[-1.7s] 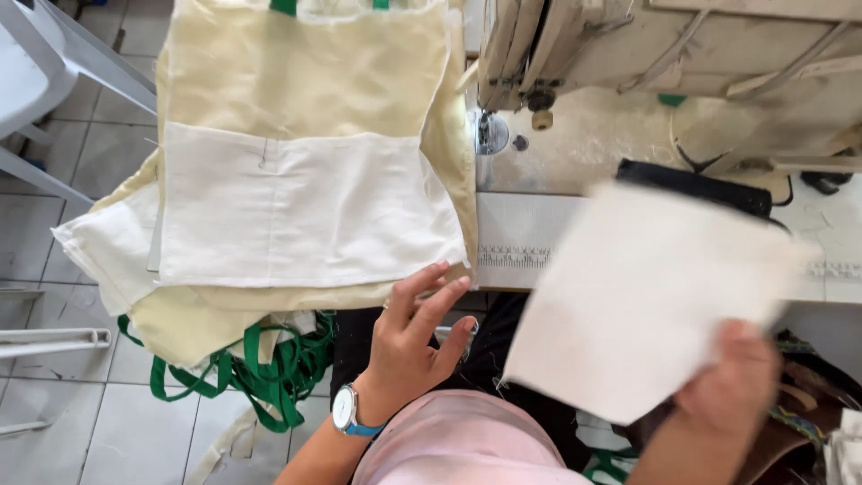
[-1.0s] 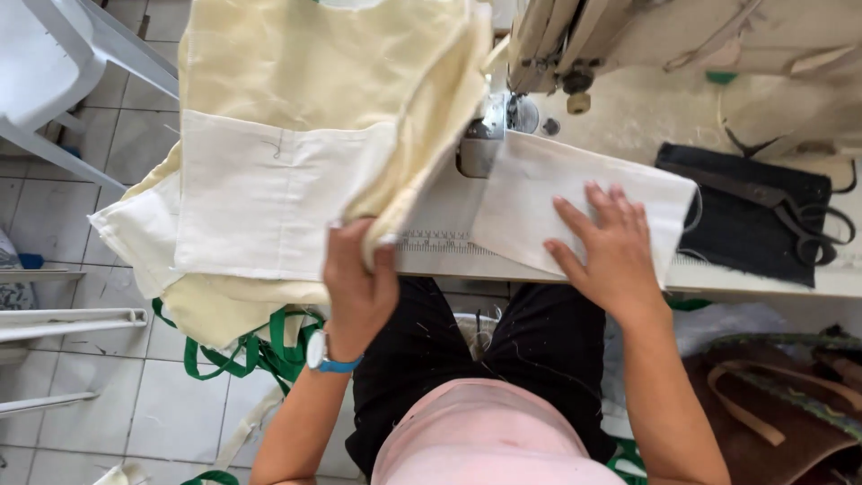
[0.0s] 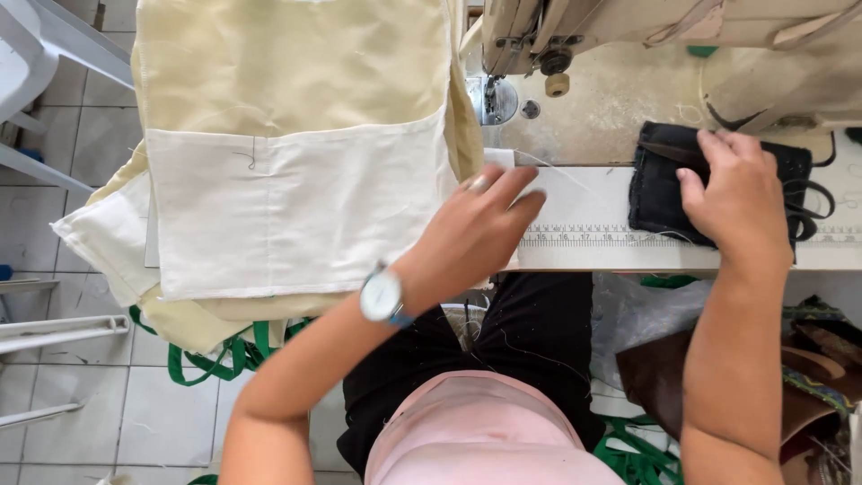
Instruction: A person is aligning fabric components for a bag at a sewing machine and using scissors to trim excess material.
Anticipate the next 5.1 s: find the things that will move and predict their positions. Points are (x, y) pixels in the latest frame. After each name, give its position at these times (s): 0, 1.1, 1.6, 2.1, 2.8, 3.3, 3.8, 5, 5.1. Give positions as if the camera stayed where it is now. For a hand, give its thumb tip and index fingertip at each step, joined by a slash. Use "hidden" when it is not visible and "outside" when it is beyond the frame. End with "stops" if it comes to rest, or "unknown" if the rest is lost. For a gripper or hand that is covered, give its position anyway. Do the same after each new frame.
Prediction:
white fabric piece: (498, 162) (498, 162) (498, 162) (498, 162) (498, 162) (498, 162) (498, 201) (493, 212) (496, 214)
large black scissors: (748, 172) (612, 151) (712, 175) (739, 197) stops
left hand: (509, 207)/(528, 203) (514, 133)/(509, 136) (514, 134)/(509, 139) (536, 318)/(531, 335) (491, 229)/(489, 237) (486, 177)/(482, 184) (504, 236)/(494, 202) (473, 192)/(473, 171) (475, 190)/(474, 170)
right hand: (686, 172)/(704, 133) (550, 139)/(555, 145) (626, 143)/(635, 142) (685, 158)/(688, 149) (518, 236)/(517, 234) (551, 189)/(550, 170) (510, 150)/(504, 143) (494, 160)/(492, 147) (499, 153)/(494, 144)

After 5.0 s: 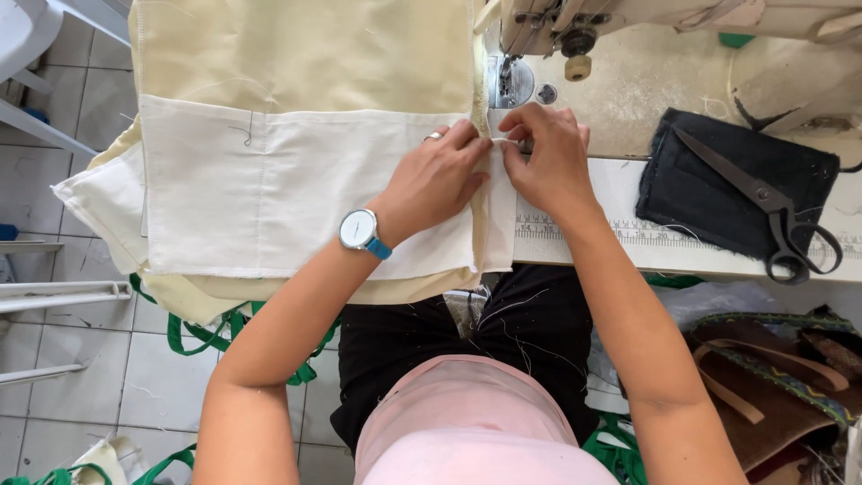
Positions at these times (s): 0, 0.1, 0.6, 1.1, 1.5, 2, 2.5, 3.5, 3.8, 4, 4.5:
white fabric piece: (500, 202) (502, 203) (497, 203) (500, 201) (501, 199) (504, 200) (506, 194) (507, 189) (506, 187) (506, 185) (505, 194)
left hand: (480, 179)/(482, 156) (483, 177)/(483, 155) (479, 130)/(495, 134) (462, 112)/(474, 116) (478, 127)/(487, 134) (478, 129)/(494, 123) (499, 196)/(499, 136) (504, 195)/(501, 135) (497, 180)/(500, 134) (491, 176)/(497, 135) (492, 217)/(489, 226)
right hand: (504, 146)/(503, 132) (511, 139)/(506, 129) (480, 207)/(492, 173) (490, 192)/(492, 157) (495, 196)/(489, 169) (490, 236)/(493, 191) (502, 261)/(506, 216) (509, 262)/(501, 254) (505, 254)/(500, 251) (503, 268)/(496, 243) (499, 230)/(503, 200)

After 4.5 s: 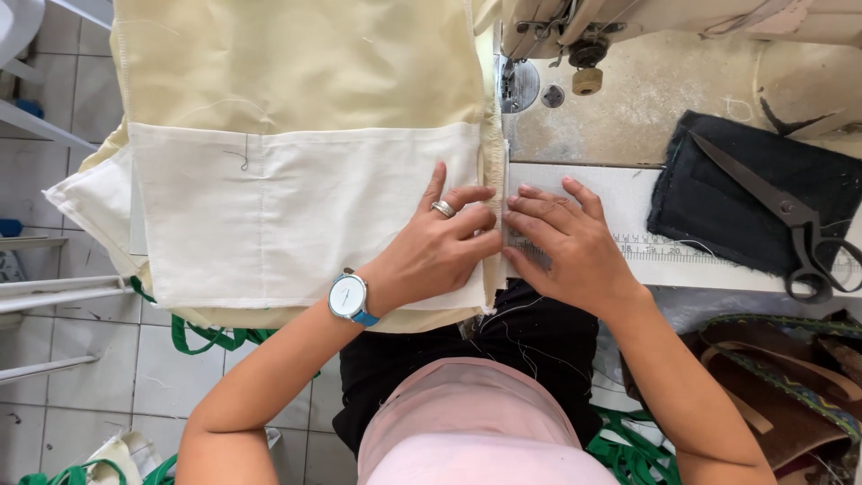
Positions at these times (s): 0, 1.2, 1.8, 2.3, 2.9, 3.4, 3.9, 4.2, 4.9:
cream tote bag with white pocket and green handles: (307, 139) (314, 144) (315, 147) (311, 147) (307, 114) (311, 86) (312, 76) (313, 83) (324, 91)
left hand: (492, 239)/(488, 247) (460, 214)/(472, 237) (481, 225)/(484, 241) (496, 214)/(500, 203) (505, 159)/(501, 135) (503, 145)/(498, 128) (500, 136)/(496, 121) (499, 147)/(494, 132) (463, 261)/(478, 232)
right hand: (500, 249)/(504, 217) (489, 248)/(500, 228) (491, 248)/(500, 228) (493, 247)/(501, 226) (502, 203)/(500, 178) (651, 148)/(644, 136) outside/(857, 140) outside (538, 232)/(524, 222)

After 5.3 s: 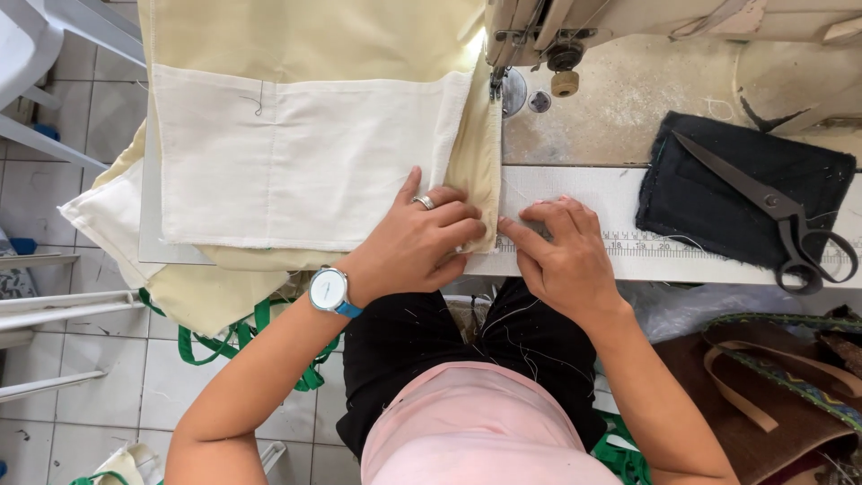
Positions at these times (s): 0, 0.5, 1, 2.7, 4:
cream tote bag with white pocket and green handles: (318, 100) (316, 97) (312, 73) outside (239, 193)
left hand: (464, 255)/(476, 236) (467, 263)/(486, 233) (467, 233)/(485, 206) (476, 124)/(477, 95) (463, 231)/(406, 170)
right hand: (521, 236)/(502, 221) (510, 242)/(489, 225) (510, 220)/(495, 202) unknown

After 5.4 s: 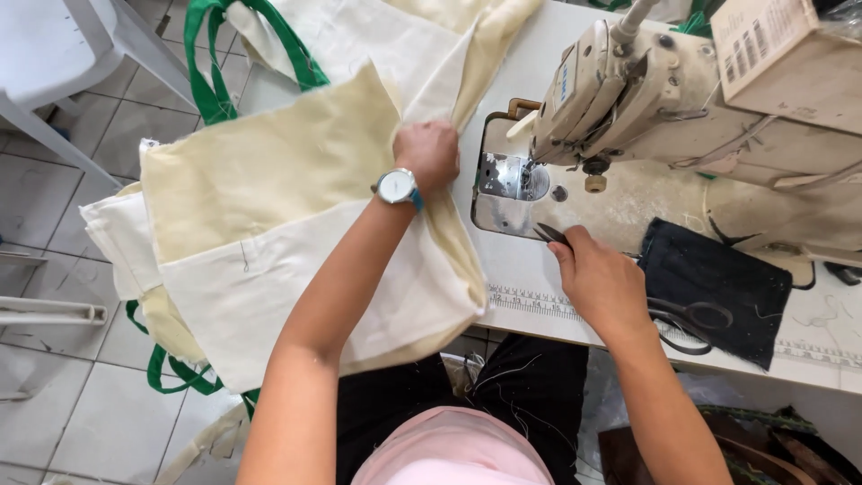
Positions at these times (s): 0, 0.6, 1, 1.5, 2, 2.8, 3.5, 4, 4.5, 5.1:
cream tote bag with white pocket and green handles: (310, 229) (302, 252) (295, 248) (297, 254) (298, 253) (172, 359) (211, 301) (183, 344) stops
large black scissors: (633, 290) (529, 223) (540, 227) (526, 251) (536, 262) (574, 307) (738, 270) (745, 296) (745, 288) (745, 288)
cream tote bag with white pocket, side flap and green handles: (418, 40) (418, 40) (418, 40) (418, 40) (418, 40) (418, 40) (418, 40) (418, 40) (331, 99) (322, 186)
left hand: (456, 154)/(442, 154) (455, 195)/(448, 198) (454, 199)/(451, 198) (452, 186)/(448, 195) (406, 140)/(408, 148) (118, 329)/(127, 317) (80, 264)/(81, 259) (207, 138)/(215, 130) (401, 181)/(422, 166) (195, 283)/(253, 236)
right hand: (555, 246)/(569, 249) (464, 197)/(485, 194) (477, 195)/(489, 199) (458, 227)/(471, 226) (447, 240)/(463, 235) (493, 298)/(495, 265) (720, 259)/(719, 253) (678, 258)/(695, 235) (718, 285)/(704, 279) (388, 247)/(343, 254)

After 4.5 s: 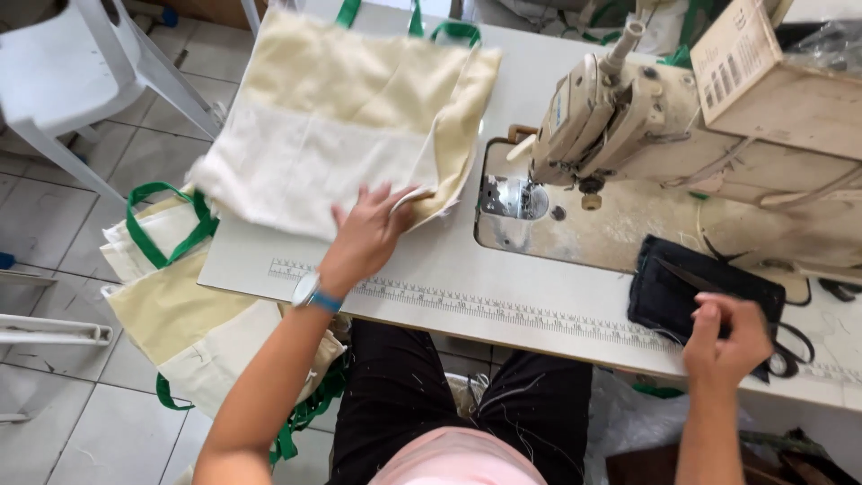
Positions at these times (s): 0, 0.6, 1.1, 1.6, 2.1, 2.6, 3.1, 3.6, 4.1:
large black scissors: (738, 307) (738, 307) (738, 307) (738, 307) (738, 307) (738, 307) (749, 307) (557, 280) (749, 304)
cream tote bag with white pocket, side flap and green handles: (350, 128) (332, 203) (318, 222) (342, 232) (334, 232) (325, 238) (327, 237) (328, 240) (336, 239)
left hand: (410, 203)/(429, 189) (214, 297)/(269, 255) (173, 306)/(252, 250) (384, 259)/(367, 220) (471, 292)/(463, 238) (452, 256)/(466, 259) (469, 237)/(459, 243) (468, 239)/(463, 244) (499, 334)/(481, 321)
right hand: (717, 304)/(703, 299) (396, 266)/(352, 274) (361, 258)/(348, 260) (590, 350)/(594, 352) (519, 368)/(518, 320) (659, 313)/(663, 295) (684, 271)/(682, 258) (473, 262)/(486, 257) (662, 266)/(649, 247)

